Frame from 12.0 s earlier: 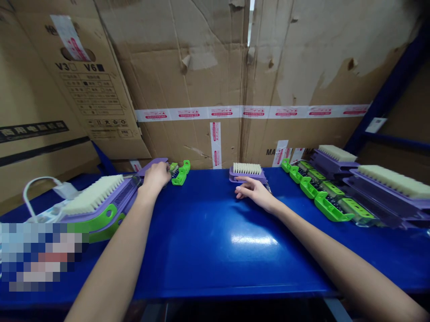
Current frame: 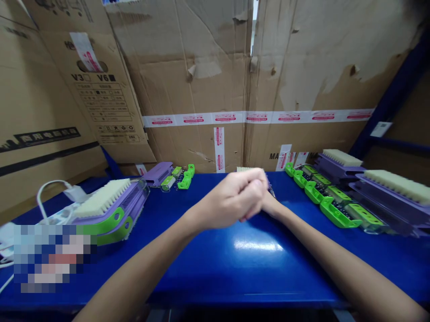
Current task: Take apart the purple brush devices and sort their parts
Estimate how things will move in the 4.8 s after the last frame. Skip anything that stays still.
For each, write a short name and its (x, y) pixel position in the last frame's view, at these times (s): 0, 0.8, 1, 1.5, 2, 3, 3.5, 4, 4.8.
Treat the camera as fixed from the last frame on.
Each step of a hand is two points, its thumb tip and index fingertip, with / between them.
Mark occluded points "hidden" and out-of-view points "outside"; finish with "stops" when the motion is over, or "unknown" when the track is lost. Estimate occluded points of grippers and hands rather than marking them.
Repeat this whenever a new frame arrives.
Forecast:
purple brush body with white bristles: (251, 170) (251, 177) (253, 177) (242, 180) (241, 179) (180, 153) (160, 161) (159, 162) (157, 163)
left hand: (271, 183)/(262, 202) (210, 193)/(214, 196) (217, 193)/(215, 191) (226, 189)/(219, 179) (236, 195)/(225, 172) (186, 159)/(173, 145) (165, 163)/(149, 153) unknown
right hand: (239, 194)/(236, 184) (258, 180)/(255, 171) (258, 183)/(262, 168) (247, 186)/(247, 175) (248, 187)/(248, 177) (248, 194)/(247, 177) stops

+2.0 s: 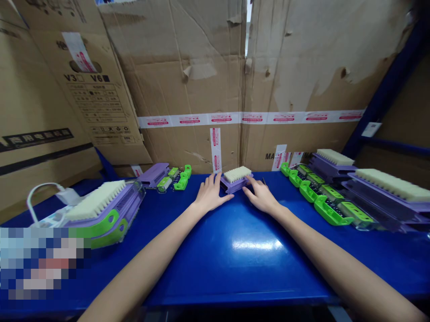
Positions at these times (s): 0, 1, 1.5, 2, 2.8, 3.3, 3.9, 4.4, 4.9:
purple brush body with white bristles: (236, 179) (176, 153) (155, 162) (154, 163) (153, 164) (153, 164) (152, 164) hidden hidden
left hand: (232, 195)/(222, 172) (182, 160)/(169, 146) (162, 164)/(145, 154) unknown

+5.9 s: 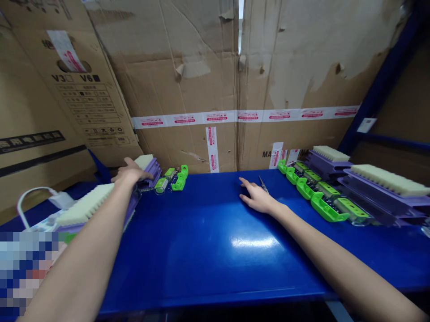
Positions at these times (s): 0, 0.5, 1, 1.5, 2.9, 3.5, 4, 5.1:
purple brush device with green trim: (88, 208) (88, 208) (88, 208) (88, 208) hidden hidden (146, 187) (223, 183)
left hand: (155, 176)/(127, 161) (156, 176)/(132, 162) (156, 174)/(132, 163) (165, 165)/(131, 154) unknown

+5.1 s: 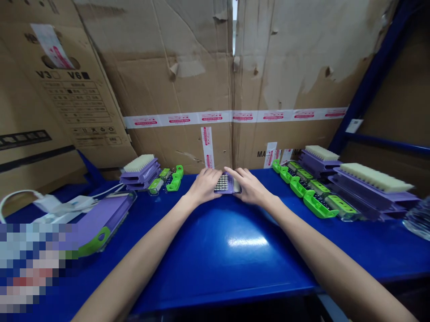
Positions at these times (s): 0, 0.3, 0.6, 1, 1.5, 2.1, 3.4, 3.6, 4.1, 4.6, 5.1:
purple brush device with green trim: (219, 182) (210, 183) (211, 182) (213, 178) (211, 176) (211, 175) (210, 177) stops
clear plastic cap: (236, 183) (236, 184) (238, 182) (242, 178) stops
small screwdriver: hidden hidden hidden hidden (260, 182) (242, 176) (238, 180) (238, 181) (238, 181) (241, 175) (261, 179)
left hand: (222, 191)/(224, 174) (210, 188)/(213, 173) (218, 191)/(216, 172) (223, 190)/(219, 171) (217, 172)/(218, 165) (228, 172)/(226, 164) (229, 173)/(229, 169) (229, 173)/(229, 168) (230, 173)/(229, 168) (230, 171)/(226, 169) (230, 169)/(227, 168)
right hand: (236, 191)/(225, 167) (231, 194)/(231, 168) (232, 186)/(238, 170) (238, 182)/(243, 171) (261, 184)/(259, 182) (241, 176)/(238, 177) (239, 183)/(234, 181) (239, 185)/(235, 182) (238, 186)/(236, 179) (243, 179)/(240, 175) (261, 180)/(260, 180)

